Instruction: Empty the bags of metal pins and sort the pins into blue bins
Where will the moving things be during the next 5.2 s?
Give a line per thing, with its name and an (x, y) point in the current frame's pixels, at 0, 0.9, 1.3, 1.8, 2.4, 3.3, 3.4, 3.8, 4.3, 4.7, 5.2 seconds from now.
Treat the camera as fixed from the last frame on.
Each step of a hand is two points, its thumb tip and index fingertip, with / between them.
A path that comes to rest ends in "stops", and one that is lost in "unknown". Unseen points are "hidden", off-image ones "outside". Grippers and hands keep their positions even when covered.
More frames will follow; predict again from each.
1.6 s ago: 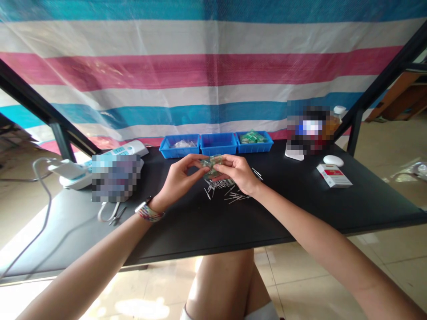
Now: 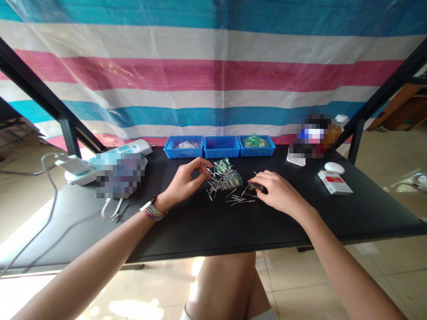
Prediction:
small clear plastic bag: (255, 187) (219, 166) (214, 167) (216, 166) (186, 148) hidden hidden hidden hidden hidden hidden
small clear plastic bag: hidden hidden hidden hidden (234, 175) (216, 168) (213, 165) (211, 164) (214, 167) (187, 147) (192, 146)
left hand: (210, 173)/(212, 169) (211, 170)/(214, 170) (210, 165)/(209, 164) (208, 168)/(213, 157) (184, 146)/(185, 145) (214, 175)/(216, 174) (213, 170)/(211, 171) (212, 167)/(212, 172) (207, 167)/(212, 164) (187, 149)/(187, 147) (186, 152)/(187, 142)
right hand: (259, 188)/(247, 184) (221, 168)/(213, 155) (223, 169)/(209, 160) (219, 161)/(219, 168) (235, 179)/(229, 175) (218, 168)/(214, 165) (220, 166)/(213, 164) (219, 169)/(212, 166) (219, 168)/(215, 172) (241, 190)/(232, 179) (244, 169)/(239, 173)

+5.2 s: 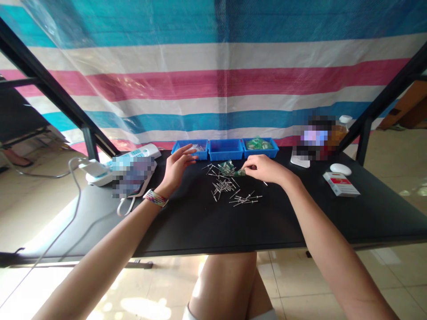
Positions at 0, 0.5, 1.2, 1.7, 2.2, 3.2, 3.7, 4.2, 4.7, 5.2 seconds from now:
small green plastic bag: (239, 173) (228, 173) (218, 169) (221, 174) (218, 167) hidden hidden hidden hidden hidden
small green plastic bag: (226, 167) hidden hidden hidden hidden (228, 167) (228, 165) (233, 155) (220, 166) (218, 168)
left hand: (192, 154)/(193, 146) (218, 178)/(227, 171) (209, 167)/(214, 166) (213, 175)/(226, 167) (217, 174)/(218, 164) (221, 183)/(227, 171) (225, 190)/(228, 172) (224, 185)/(227, 171) (215, 169)/(217, 168) (213, 164)/(213, 153)
right hand: (247, 170)/(242, 174) (228, 167)/(228, 172) (222, 168)/(218, 169) (221, 168)/(221, 176) (220, 174)/(220, 165) (239, 158)/(234, 161) (230, 163)/(229, 161) (238, 153)/(237, 152) (228, 158)/(224, 158) (223, 169)/(215, 166)

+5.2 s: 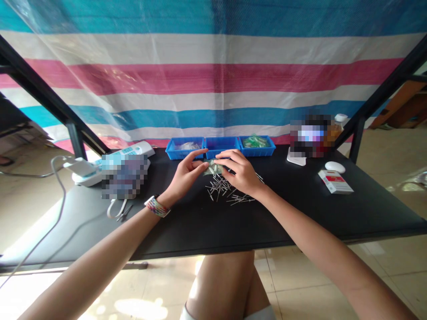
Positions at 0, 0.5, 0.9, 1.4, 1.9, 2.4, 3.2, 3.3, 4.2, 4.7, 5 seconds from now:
small green plastic bag: (214, 167) (213, 167) (213, 166) (258, 133) (251, 141) hidden hidden hidden hidden hidden hidden
left hand: (209, 163)/(210, 152) (208, 170)/(216, 161) (214, 172)/(210, 175) (216, 179)/(219, 162) (220, 187)/(224, 167) (222, 185)/(225, 169) (230, 209)/(226, 172) (233, 203)/(223, 168) (227, 198)/(228, 166) (226, 192)/(231, 171) (228, 193)/(231, 175)
right hand: (220, 168)/(212, 165) (216, 166)/(217, 171) (216, 172)/(213, 164) (260, 133)/(258, 130) (254, 152)/(253, 140) (224, 194)/(225, 172) (226, 172)/(218, 162) (226, 170)/(217, 163) (225, 191)/(230, 171) (214, 183)/(214, 162) (211, 178)/(213, 158)

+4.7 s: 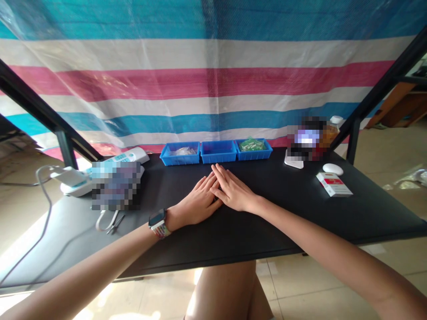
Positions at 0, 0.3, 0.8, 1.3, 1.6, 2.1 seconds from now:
left hand: (223, 198)/(227, 177) (225, 199)/(228, 180) (225, 197)/(226, 179) (209, 176)/(211, 176) (214, 176)/(214, 179) (214, 169)/(214, 171)
right hand: (210, 190)/(211, 167) (208, 184)/(209, 164) (219, 160)/(214, 159) (223, 171)/(216, 172) (218, 174)/(216, 176) (221, 166)/(221, 169)

